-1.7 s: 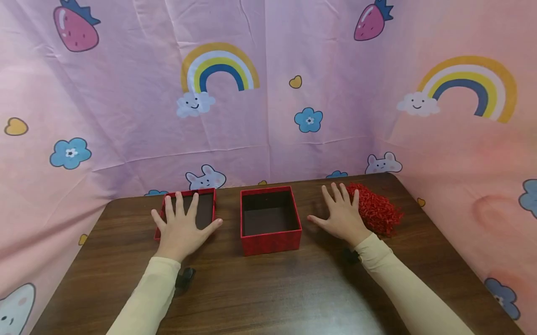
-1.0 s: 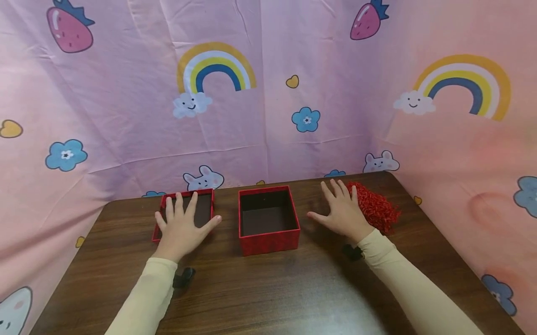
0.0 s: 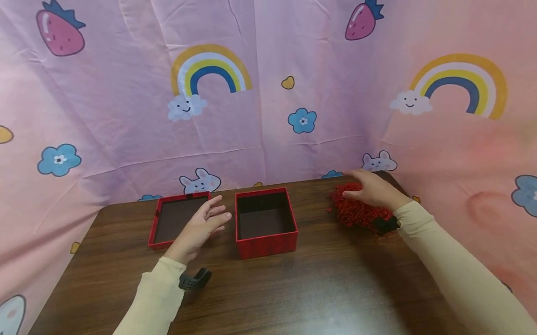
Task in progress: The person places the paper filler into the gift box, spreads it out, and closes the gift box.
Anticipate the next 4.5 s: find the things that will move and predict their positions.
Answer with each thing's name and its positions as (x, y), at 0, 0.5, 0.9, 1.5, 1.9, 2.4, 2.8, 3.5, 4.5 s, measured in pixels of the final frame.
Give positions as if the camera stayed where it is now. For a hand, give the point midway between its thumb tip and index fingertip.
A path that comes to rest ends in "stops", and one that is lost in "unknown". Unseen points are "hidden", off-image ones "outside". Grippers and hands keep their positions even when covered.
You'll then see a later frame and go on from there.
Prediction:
clump of red shredded paper: (360, 208) (356, 204) (355, 205) (352, 206) (352, 204) (353, 199) (355, 195) (360, 191) (363, 170)
left hand: (218, 205) (229, 210) stops
right hand: (334, 184) (341, 192) (342, 197) (339, 200) (340, 196) (344, 188) (347, 182) (353, 175) (360, 154)

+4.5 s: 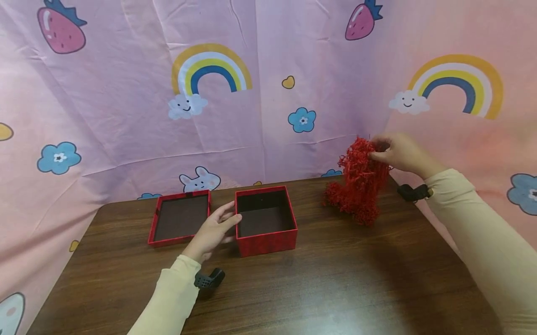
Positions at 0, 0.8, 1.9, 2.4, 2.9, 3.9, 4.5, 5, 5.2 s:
clump of red shredded paper: (363, 168) (374, 142) (346, 143) (306, 145) (269, 173) (263, 208) (266, 211) (262, 214) (262, 218)
right hand: (359, 153) (373, 125) (344, 124) (305, 126) (264, 152) (255, 194) (257, 198) stops

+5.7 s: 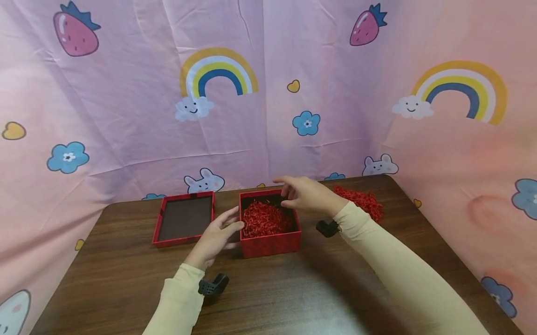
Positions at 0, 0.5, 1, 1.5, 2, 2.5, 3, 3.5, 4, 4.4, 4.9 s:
clump of red shredded paper: (362, 203) (362, 203) (362, 203) (362, 203) (351, 203) (349, 203) (350, 203) (354, 198) (357, 190) (358, 186) (352, 184)
right hand: (268, 193) (309, 192) (343, 188) (352, 200) (347, 204) (347, 208) (349, 205) (352, 196) (354, 188) (354, 184) (349, 181)

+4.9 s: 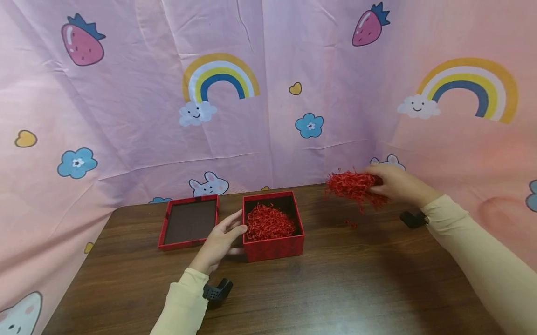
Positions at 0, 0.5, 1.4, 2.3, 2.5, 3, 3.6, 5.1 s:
clump of red shredded paper: (354, 187) (345, 184) (287, 196) (263, 217) (263, 218) (270, 219) (259, 221) (271, 221)
right hand: (353, 183) (346, 180) (288, 190) (260, 214) (260, 215) (265, 203) (256, 233) (339, 221)

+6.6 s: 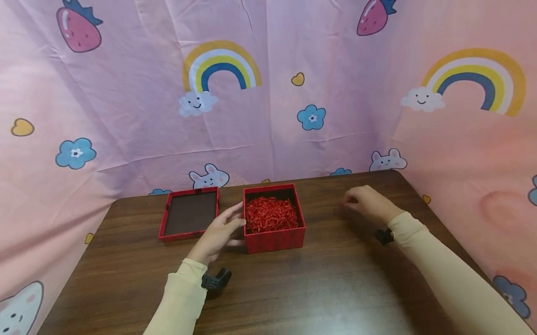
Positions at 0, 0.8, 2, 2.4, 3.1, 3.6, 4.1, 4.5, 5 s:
red gift box lid: (190, 214) (190, 214) (190, 214) (190, 214) (190, 214) (190, 214) (190, 214) (192, 213) (192, 203)
small red paper scrap: (344, 205) (281, 200) hidden hidden hidden hidden hidden hidden hidden
right hand: (336, 206) (277, 201) (293, 196) (290, 202) stops

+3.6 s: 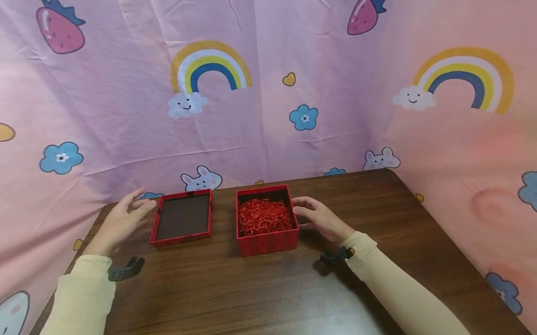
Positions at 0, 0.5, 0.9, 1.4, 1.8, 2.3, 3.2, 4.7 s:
red gift box lid: (182, 218) (182, 218) (184, 217) (183, 207) (192, 190) (220, 176) (264, 174) (264, 202)
left hand: (144, 195) (144, 224) (150, 226) (148, 215) (158, 201) (184, 184) (227, 179) (228, 209)
right hand: (283, 206) (283, 205) (283, 206) (283, 205) (283, 206) (283, 206) (286, 172) (283, 205)

